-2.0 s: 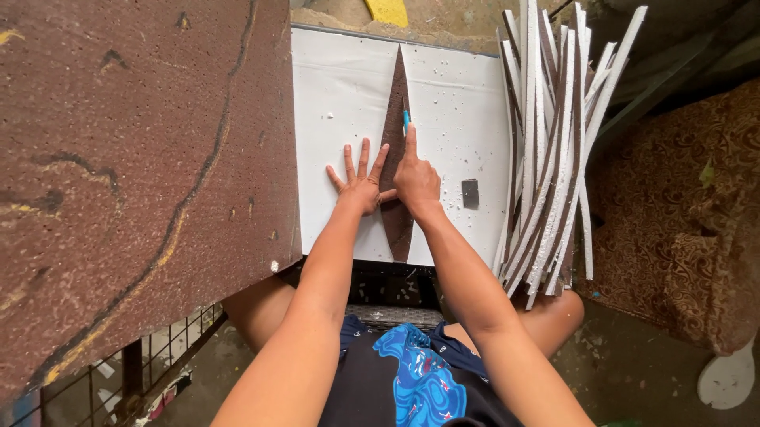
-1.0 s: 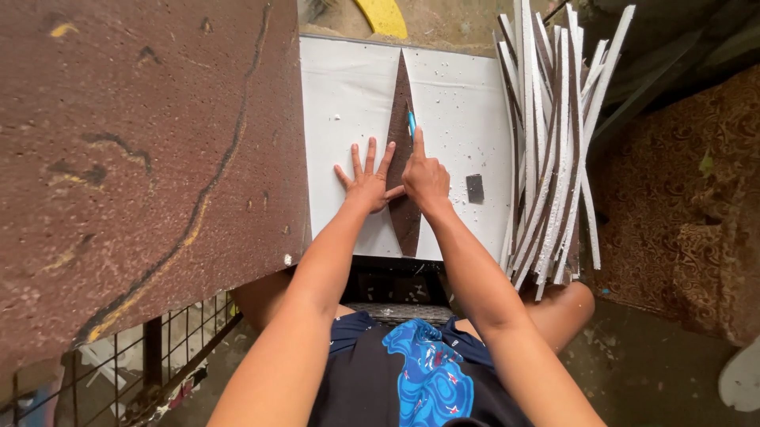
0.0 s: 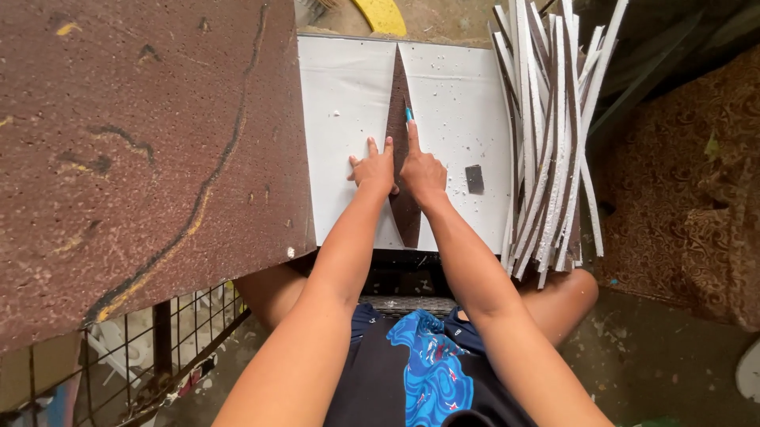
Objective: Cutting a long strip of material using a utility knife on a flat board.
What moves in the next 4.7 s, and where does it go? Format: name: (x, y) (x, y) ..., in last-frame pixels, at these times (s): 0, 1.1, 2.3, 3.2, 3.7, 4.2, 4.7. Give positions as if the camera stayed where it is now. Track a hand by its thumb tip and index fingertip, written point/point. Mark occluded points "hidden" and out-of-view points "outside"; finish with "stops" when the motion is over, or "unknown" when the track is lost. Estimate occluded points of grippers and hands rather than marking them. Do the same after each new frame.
blue utility knife: (408, 116) (411, 127) (413, 137) (415, 146) (416, 150) (417, 154) (418, 158)
right hand: (413, 161)/(411, 121) (414, 172)/(413, 133) (416, 182)/(416, 143) (416, 189)/(417, 152) (417, 194)/(418, 157) (417, 198)/(418, 161) (418, 201)/(420, 165)

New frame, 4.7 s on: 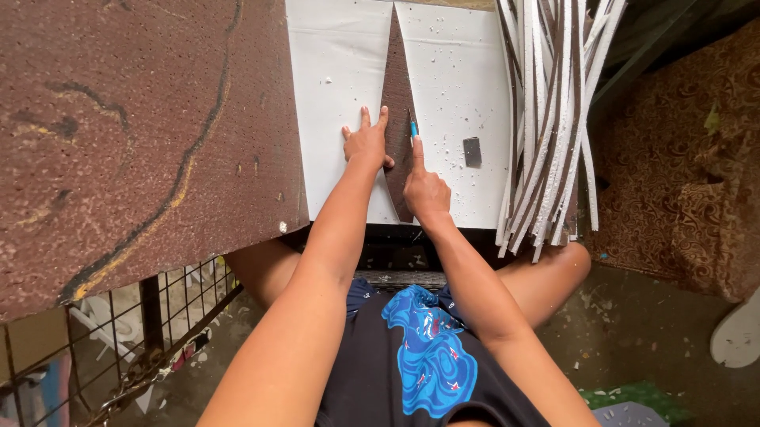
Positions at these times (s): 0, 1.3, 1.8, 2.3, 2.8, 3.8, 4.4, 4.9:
blue utility knife: (414, 130) (416, 141) (416, 138) (416, 139) (416, 142) (419, 149) (419, 153) (419, 158)
right hand: (414, 176)/(416, 138) (417, 186)/(419, 147) (420, 184)/(418, 144) (420, 182)/(419, 145) (422, 186)/(420, 150) (424, 192)/(422, 155) (423, 195)/(424, 160) (421, 199)/(423, 166)

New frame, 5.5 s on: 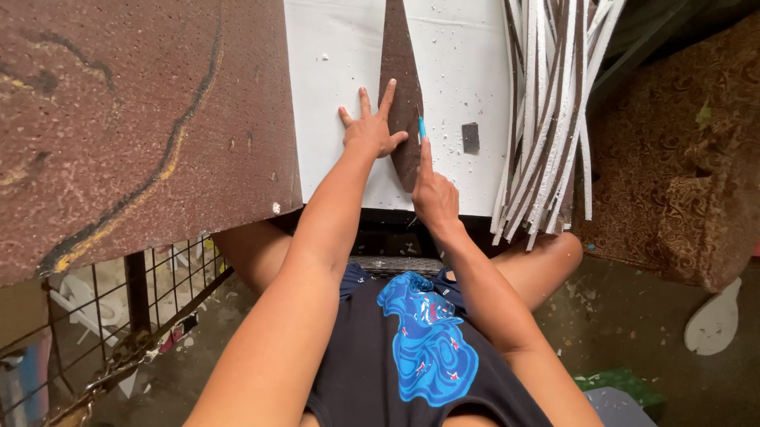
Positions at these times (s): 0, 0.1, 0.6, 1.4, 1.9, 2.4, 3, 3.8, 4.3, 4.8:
blue utility knife: (422, 129) (422, 121) (420, 114) (420, 117) (421, 122) (421, 128) (422, 136) (421, 143) (421, 147) (420, 150)
right hand: (421, 172)/(426, 139) (421, 163)/(427, 129) (417, 153)/(423, 120) (419, 157)/(423, 123) (419, 161)/(425, 127) (421, 169)/(425, 134) (422, 177)/(427, 143) (421, 183)/(426, 150) (419, 187)/(426, 154) (419, 191)/(426, 158)

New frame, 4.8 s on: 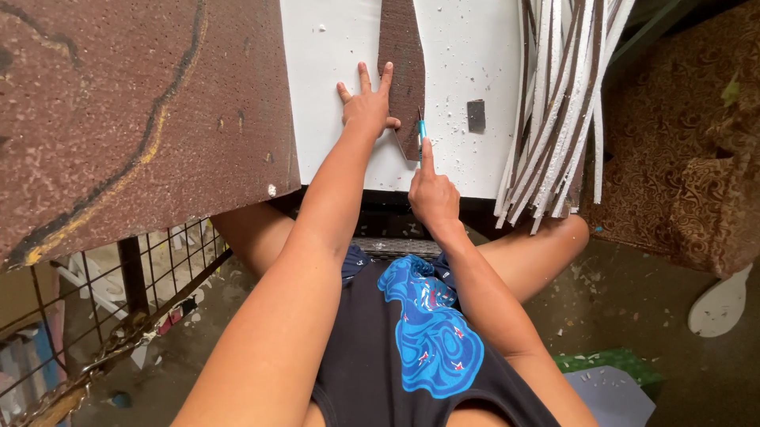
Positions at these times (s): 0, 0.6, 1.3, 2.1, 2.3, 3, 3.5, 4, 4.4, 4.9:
blue utility knife: (422, 132) (421, 138) (420, 147) (419, 158) (420, 158) (418, 168) (417, 205) (477, 151) (443, 106) (448, 76)
brown leaf-shaped foam piece: (401, 58) (401, 58) (401, 58) (401, 58) (401, 58) (401, 58) (401, 58) (401, 61) (402, 66) (404, 78)
left hand: (402, 123)/(386, 64) (401, 123)/(386, 64) (401, 123)/(386, 64) (400, 123)/(385, 64) (399, 122)/(385, 63) (399, 122)/(385, 63) (398, 121)/(386, 62) (405, 129)/(388, 70) (402, 127)/(392, 88) (392, 137)/(394, 80)
right hand: (419, 174)/(427, 139) (419, 181)/(426, 146) (418, 188)/(426, 153) (416, 200)/(425, 163) (416, 200)/(425, 165) (413, 209)/(424, 175) (423, 228)/(423, 197) (478, 178)/(477, 172) (447, 133)/(448, 125) (447, 106)/(451, 98)

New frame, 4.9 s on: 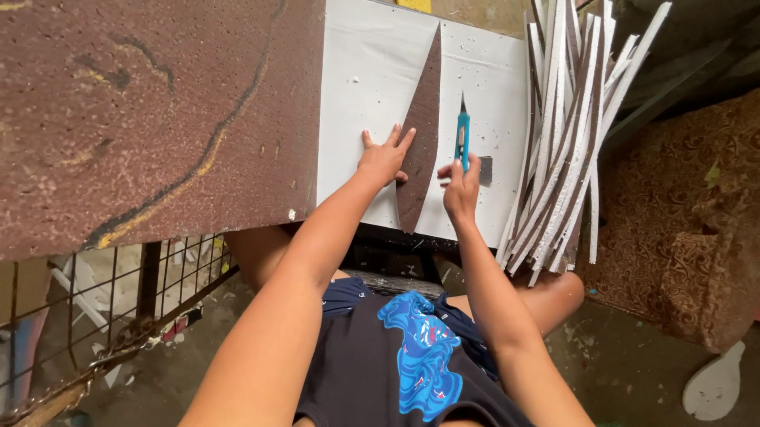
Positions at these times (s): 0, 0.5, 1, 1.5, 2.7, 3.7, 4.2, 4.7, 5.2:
blue utility knife: (462, 135) (446, 74) (443, 72) (442, 73) (435, 60) (434, 81) (433, 99) (432, 116) (432, 134)
right hand: (459, 160)/(462, 153) (446, 98)/(450, 84) (445, 96)/(447, 84) (443, 98)/(447, 83) (438, 90)/(442, 63) (436, 110)/(439, 87) (434, 127)/(438, 103) (433, 144)/(437, 120) (434, 162)/(437, 139)

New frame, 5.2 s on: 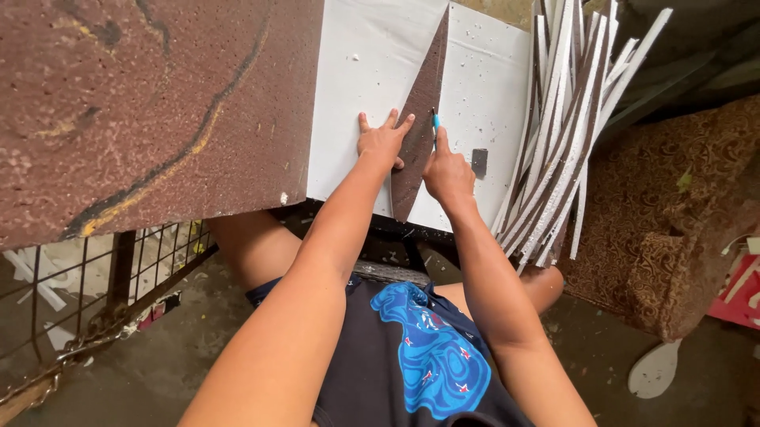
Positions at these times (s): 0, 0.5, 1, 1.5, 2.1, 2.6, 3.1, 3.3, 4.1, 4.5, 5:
blue utility knife: (436, 125) (434, 144) (435, 148) (433, 153) (431, 166) (431, 172) (438, 153) (437, 151) (431, 184) (427, 209) (478, 215)
left hand: (399, 167)/(410, 118) (400, 166)/(410, 117) (399, 166)/(410, 116) (400, 166)/(411, 114) (402, 165)/(412, 113) (419, 160)/(418, 107) (415, 165)/(413, 114) (413, 163)/(409, 112) (413, 163)/(409, 112) (414, 162)/(410, 112) (408, 168)/(409, 117)
right hand: (436, 155)/(440, 131) (433, 174)/(438, 149) (435, 174)/(439, 149) (436, 180)/(439, 154) (432, 192)/(437, 166) (429, 204)/(438, 174) (435, 182)/(443, 154) (438, 177)/(444, 151) (432, 211)/(437, 184) (426, 238)/(432, 209) (465, 237)/(474, 231)

